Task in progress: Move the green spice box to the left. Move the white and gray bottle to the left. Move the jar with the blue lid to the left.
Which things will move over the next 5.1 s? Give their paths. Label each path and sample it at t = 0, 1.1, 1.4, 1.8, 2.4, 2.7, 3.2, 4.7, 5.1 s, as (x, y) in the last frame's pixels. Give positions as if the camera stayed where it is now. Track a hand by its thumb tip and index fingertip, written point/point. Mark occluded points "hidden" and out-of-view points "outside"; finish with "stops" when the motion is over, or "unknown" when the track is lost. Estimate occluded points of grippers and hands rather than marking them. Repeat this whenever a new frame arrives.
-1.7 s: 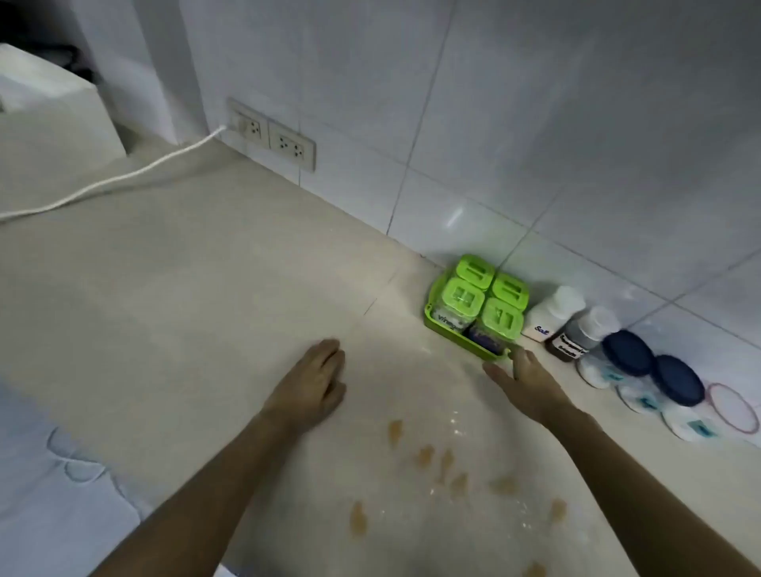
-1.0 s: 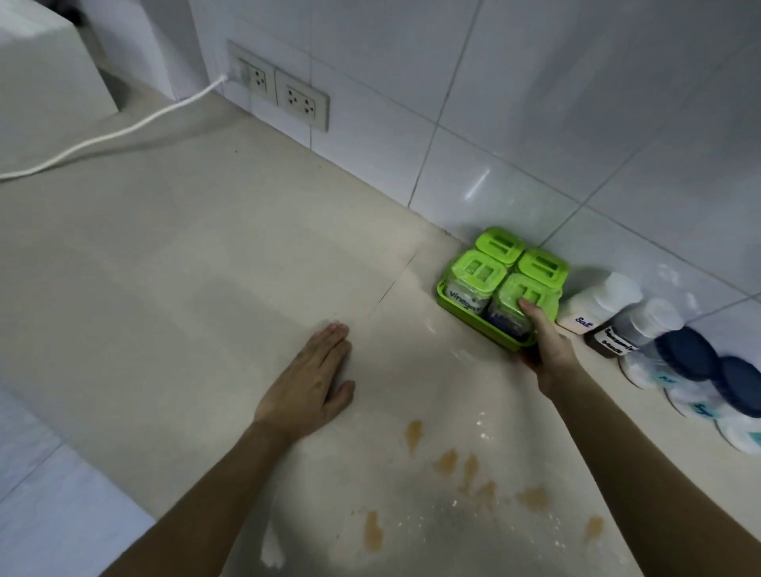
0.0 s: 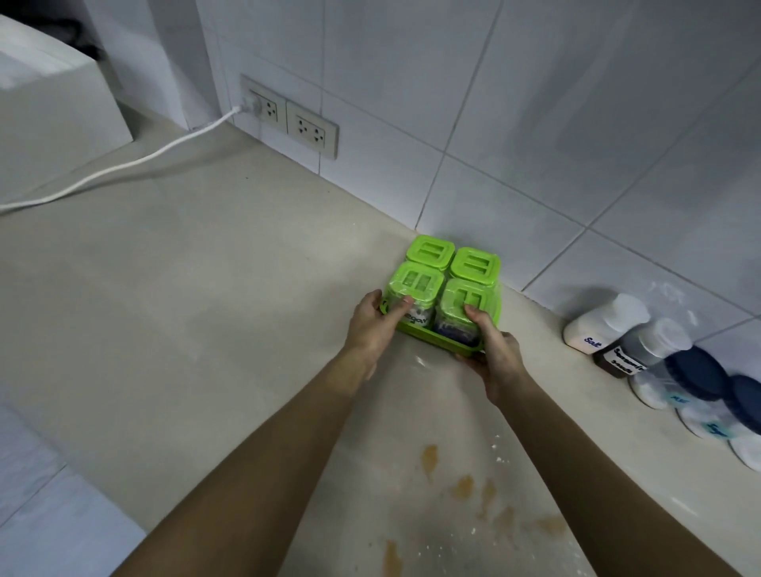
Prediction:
green spice box: (444, 294) (257, 304) (275, 304) stops
white salt bottle: (604, 325) (604, 325) (604, 325) (604, 325) (583, 317) (445, 260) (351, 259) hidden (347, 243)
gray bottle with white cap: (640, 349) (640, 349) (640, 349) (640, 349) (625, 338) (536, 291) (405, 263) (383, 266) (383, 266)
jar with blue lid: (679, 379) (679, 379) (679, 379) (679, 379) (679, 379) (679, 379) hidden (674, 379) (501, 334)
jar with blue lid: (728, 409) (728, 409) (728, 409) (728, 409) (728, 409) (728, 409) hidden (750, 416) (612, 365)
left hand: (413, 294)/(380, 290) (296, 314)/(290, 291) (506, 335)/(508, 313) (622, 324)/(631, 283) (598, 309)/(601, 277) (460, 257)/(461, 220) (358, 255)/(356, 217) (722, 400)/(697, 350) (544, 349)/(509, 299)
right hand: (459, 305)/(460, 323) (396, 363)/(406, 334) (644, 359)/(656, 340) (698, 354)/(709, 323) (641, 330)/(649, 301) (546, 284)/(555, 259) (404, 253)/(410, 225) (726, 423)/outside (592, 380)/(613, 332)

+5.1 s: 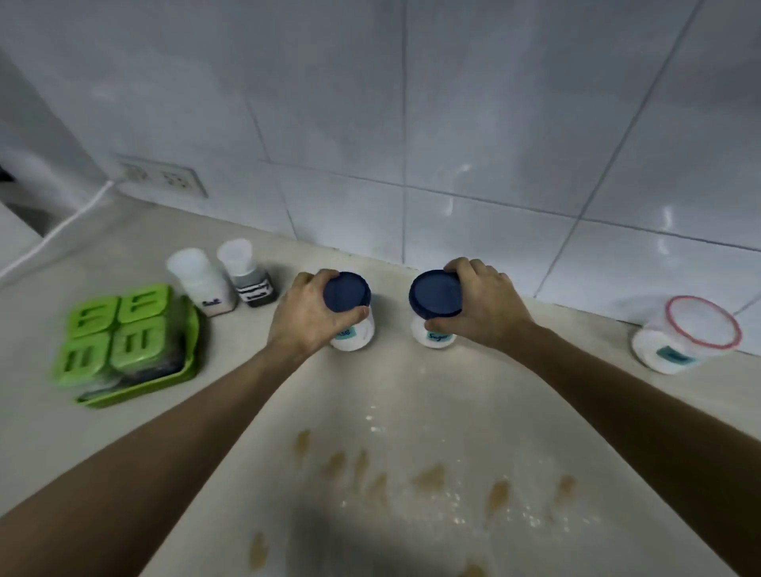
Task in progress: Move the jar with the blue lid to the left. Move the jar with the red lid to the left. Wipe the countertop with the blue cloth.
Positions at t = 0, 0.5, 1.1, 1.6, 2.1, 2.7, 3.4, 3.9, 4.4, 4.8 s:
jar with blue lid: (348, 309) (221, 319) (214, 309) stops
jar with blue lid: (435, 307) (276, 310) (274, 299) stops
clear jar with red lid: (686, 334) (686, 334) (686, 334) (686, 334) (695, 348) (377, 369) (241, 352) stops
left hand: (369, 310)/(338, 274) (232, 323)/(194, 301) (353, 393)/(344, 372) (609, 433)/(565, 355) (610, 443)/(569, 365) (295, 429)/(294, 415) (206, 458)/(211, 435) outside/(345, 564) outside outside
right hand: (427, 328)/(446, 276) (261, 330)/(282, 280) (420, 381)/(441, 344) (653, 366)/(714, 328) (665, 365)/(715, 320) (357, 402)/(374, 347) (227, 390)/(254, 341) outside outside outside

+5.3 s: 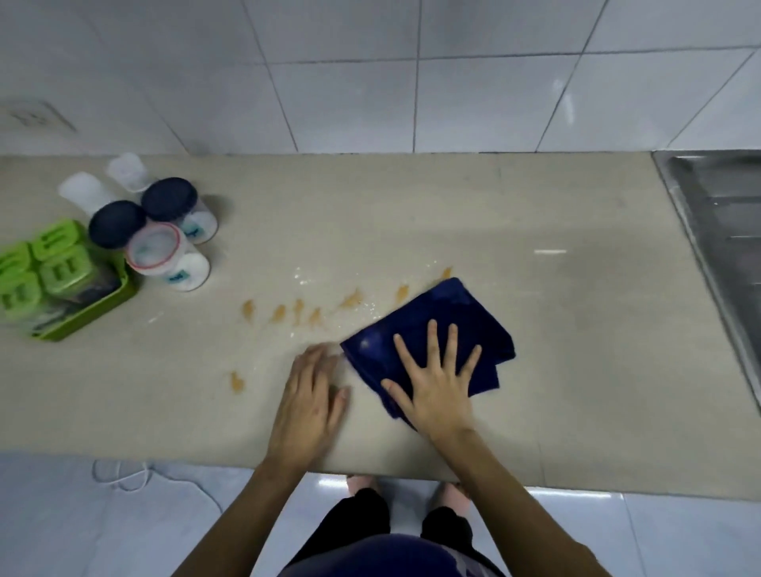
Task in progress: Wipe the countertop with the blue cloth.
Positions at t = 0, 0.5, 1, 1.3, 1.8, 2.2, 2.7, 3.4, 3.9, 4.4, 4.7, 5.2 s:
dark blue cloth: (428, 345) (465, 349) (363, 365) (331, 367) (372, 302) (261, 325) (330, 291) (292, 299) (315, 319) (449, 287) (382, 271) (337, 264)
left hand: (341, 383)/(328, 351) (236, 384)/(226, 361) (179, 371)/(163, 352) (175, 373)/(161, 352) (175, 371)/(162, 351) (174, 370)/(161, 349) (172, 376)/(162, 351) (169, 375)/(161, 349) (198, 366)/(190, 339) (280, 355)/(276, 326) stops
right hand: (393, 380)/(407, 339) (412, 378)/(432, 340) (324, 383)/(342, 331) (263, 394)/(289, 346) (316, 317)/(341, 279) (221, 364)/(227, 317) (275, 310)/(303, 272) (243, 338)/(255, 294) (291, 362)/(293, 321) (392, 296)/(411, 265) (371, 302)/(367, 274) (328, 299)/(321, 281)

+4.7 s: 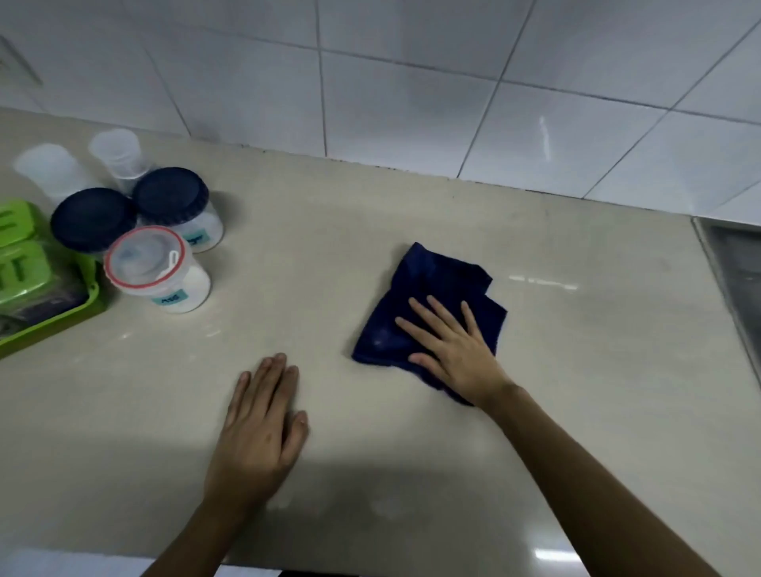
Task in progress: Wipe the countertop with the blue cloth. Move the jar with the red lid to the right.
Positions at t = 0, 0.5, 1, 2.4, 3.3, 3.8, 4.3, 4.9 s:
clear jar with red lid: (157, 269) (157, 269) (157, 269) (157, 269) (157, 269) (157, 269) (164, 264) (536, 222)
dark blue cloth: (430, 319) (396, 307) (416, 307) (475, 381) (648, 462) stops
left hand: (298, 412)/(291, 369) (296, 413)/(288, 369) (298, 413)/(290, 369) (405, 449)/(392, 409) (372, 438)/(360, 405) (171, 404)/(165, 377) (170, 375)/(162, 349) (427, 306)/(424, 286)
right hand: (412, 352)/(404, 315) (357, 342)/(348, 318) (346, 327)/(349, 315) (501, 460)/(501, 417) (526, 444)/(524, 406) (267, 377)/(280, 339) (132, 299)/(147, 235) (522, 223)/(560, 185)

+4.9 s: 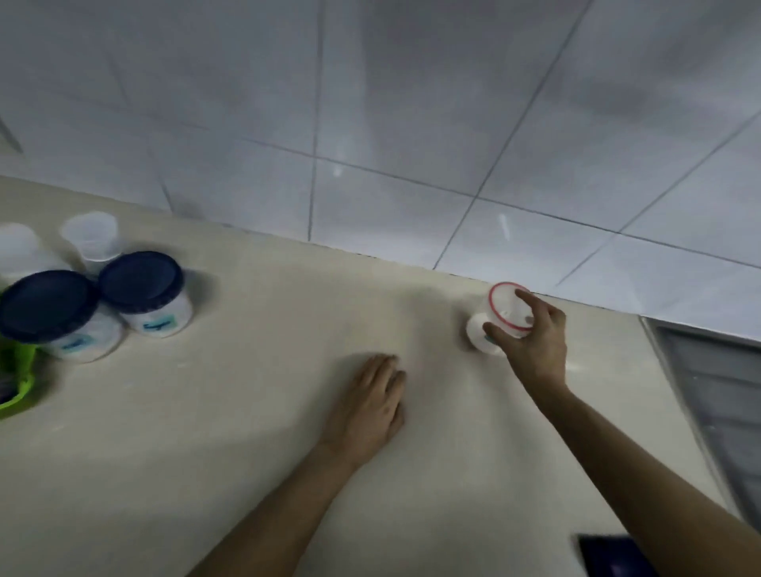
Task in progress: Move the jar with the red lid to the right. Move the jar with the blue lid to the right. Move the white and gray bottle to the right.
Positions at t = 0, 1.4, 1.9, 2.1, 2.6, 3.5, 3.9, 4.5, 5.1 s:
white salt bottle: (24, 250) (24, 250) (24, 250) (24, 250) (24, 250) (24, 250) (24, 250) (152, 272) (381, 249)
gray bottle with white cap: (95, 240) (95, 240) (95, 240) (95, 240) (95, 240) (95, 240) (95, 240) (242, 256) (420, 259)
jar with blue lid: (62, 315) (44, 312) (76, 305) (191, 309) (440, 278) (459, 274) stops
jar with blue lid: (146, 293) (146, 293) (154, 290) (289, 294) (480, 280) (510, 281) stops
clear jar with red lid: (502, 318) hidden hidden (547, 295) stops
left hand: (398, 403)/(395, 379) (43, 346)/outside (88, 324)/(23, 281) (203, 328)/(175, 281) (468, 293)/(448, 254) (299, 314)/(299, 286) (2, 279)/outside (158, 261)/(175, 219) (385, 243)/(392, 216)
right hand: (491, 323)/(524, 290) (194, 354)/(192, 300) (132, 319)/(153, 258) (275, 327)/(292, 268) (479, 292)/(496, 263) (395, 317)/(399, 290) (96, 277)/(90, 204) (234, 247)/(232, 208) (425, 240)/(435, 220)

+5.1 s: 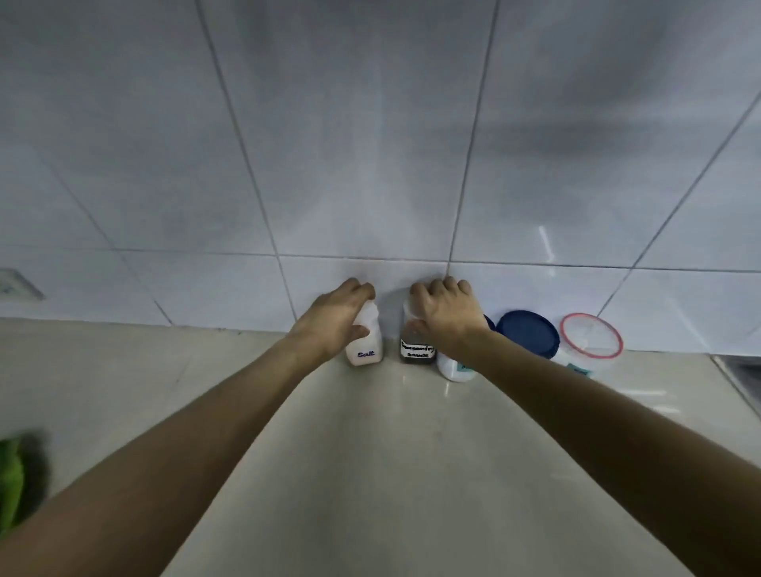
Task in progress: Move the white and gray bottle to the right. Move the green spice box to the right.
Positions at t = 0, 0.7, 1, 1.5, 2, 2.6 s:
green spice box: (10, 482) (10, 482) (10, 482) outside (233, 392) (316, 357)
left hand: (366, 329)/(370, 298) (259, 409)/(272, 387) outside outside (121, 435)/(143, 439) (249, 368)/(255, 384)
right hand: (412, 317)/(422, 292) (373, 363)/(380, 338) (159, 505)/(171, 467) outside (211, 403)/(258, 398) (326, 355)/(339, 366)

